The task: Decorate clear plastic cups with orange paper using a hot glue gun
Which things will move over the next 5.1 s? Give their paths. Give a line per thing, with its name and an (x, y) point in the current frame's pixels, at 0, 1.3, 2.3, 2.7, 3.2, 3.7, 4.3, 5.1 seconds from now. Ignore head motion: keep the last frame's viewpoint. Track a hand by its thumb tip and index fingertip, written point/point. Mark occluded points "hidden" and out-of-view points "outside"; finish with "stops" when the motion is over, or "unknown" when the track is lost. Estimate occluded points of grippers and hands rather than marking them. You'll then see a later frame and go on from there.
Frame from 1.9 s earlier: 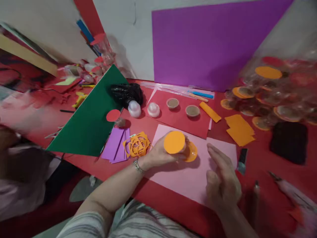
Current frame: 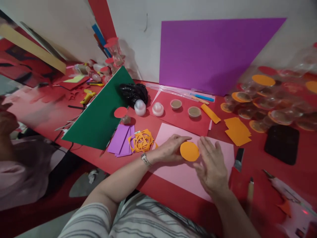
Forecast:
left hand: (188, 161)/(193, 139) (189, 163)/(194, 147) (192, 160)/(187, 154) (190, 163)/(193, 150) (189, 162)/(194, 143) (191, 163)/(196, 142) (192, 162)/(195, 142) (190, 162)/(193, 140)
right hand: (193, 163)/(200, 140) (185, 162)/(189, 144) (185, 161)/(188, 144) (182, 163)/(185, 146) (183, 163)/(186, 146) (184, 163)/(185, 148) (183, 164)/(186, 147) (180, 160)/(183, 143)

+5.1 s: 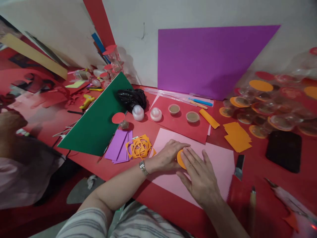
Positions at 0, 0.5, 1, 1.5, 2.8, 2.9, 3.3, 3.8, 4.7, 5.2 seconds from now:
left hand: (189, 170)/(192, 147) (191, 170)/(193, 155) (189, 168)/(195, 151) (189, 166)/(190, 153) (190, 176)/(194, 150) (191, 175)/(191, 150) (190, 173)/(190, 148) (191, 175)/(190, 150) (191, 171)/(190, 150) (189, 167)/(191, 157)
right hand: (178, 169)/(180, 151) (179, 169)/(184, 152) (189, 169)/(195, 149) (181, 168)/(184, 152) (183, 172)/(184, 155) stops

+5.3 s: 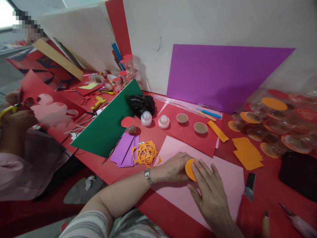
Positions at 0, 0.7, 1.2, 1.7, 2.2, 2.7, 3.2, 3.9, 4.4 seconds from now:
left hand: (196, 182)/(195, 170) (197, 181)/(195, 168) (194, 181)/(197, 166) (196, 181)/(196, 164) stops
right hand: (189, 182)/(192, 164) (189, 181)/(191, 164) (191, 184)/(206, 167) (193, 184)/(195, 171) (191, 183)/(192, 169) (190, 183)/(192, 168) (189, 182)/(190, 167) stops

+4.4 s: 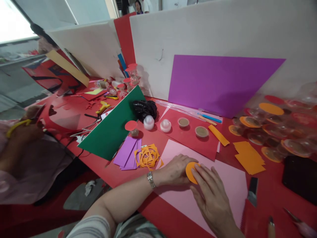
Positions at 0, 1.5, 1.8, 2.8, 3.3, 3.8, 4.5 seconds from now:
left hand: (198, 184)/(199, 166) (199, 185)/(200, 173) (199, 187)/(200, 173) (199, 188)/(199, 171) (197, 188)/(197, 164) (197, 188)/(201, 170) (198, 187)/(199, 169)
right hand: (191, 184)/(191, 169) (193, 186)/(195, 169) (193, 185)/(194, 169) (198, 186)/(200, 170) (197, 182)/(201, 166) (201, 193)/(203, 170) (220, 178)/(221, 158)

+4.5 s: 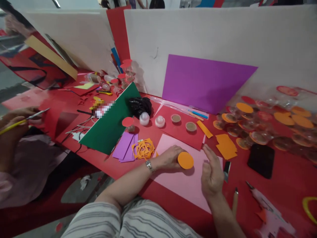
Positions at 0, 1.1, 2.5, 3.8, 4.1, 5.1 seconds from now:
clear plastic cup hourglass with orange paper ends: (185, 161) (180, 155) (183, 158) (182, 157) (183, 158) (185, 160)
left hand: (186, 172)/(188, 158) (177, 165)/(185, 153) (184, 166)/(181, 160) (182, 163)/(183, 158) (184, 163)/(183, 157) (182, 165)/(186, 151)
right hand: (203, 163)/(204, 148) (171, 172)/(177, 151) (175, 168)/(180, 149) (176, 167)/(183, 149) (181, 169)/(188, 150) (190, 171)/(193, 157)

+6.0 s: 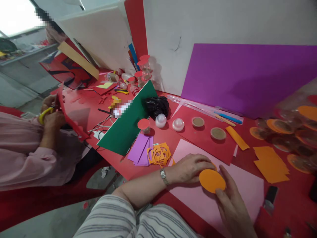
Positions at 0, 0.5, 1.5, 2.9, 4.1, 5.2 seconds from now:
clear plastic cup hourglass with orange paper ends: (212, 181) (218, 176) (205, 173) (206, 165) (207, 167) (209, 171)
left hand: (209, 181)/(217, 170) (208, 165)/(208, 159) (205, 180)/(204, 177) (207, 170)/(207, 168) (205, 172)/(203, 167) (207, 173)/(206, 166)
right hand: (214, 184)/(220, 166) (210, 184)/(235, 165) (193, 185)/(200, 162) (247, 223)/(250, 204) (238, 174)/(233, 165) (244, 123)/(242, 118)

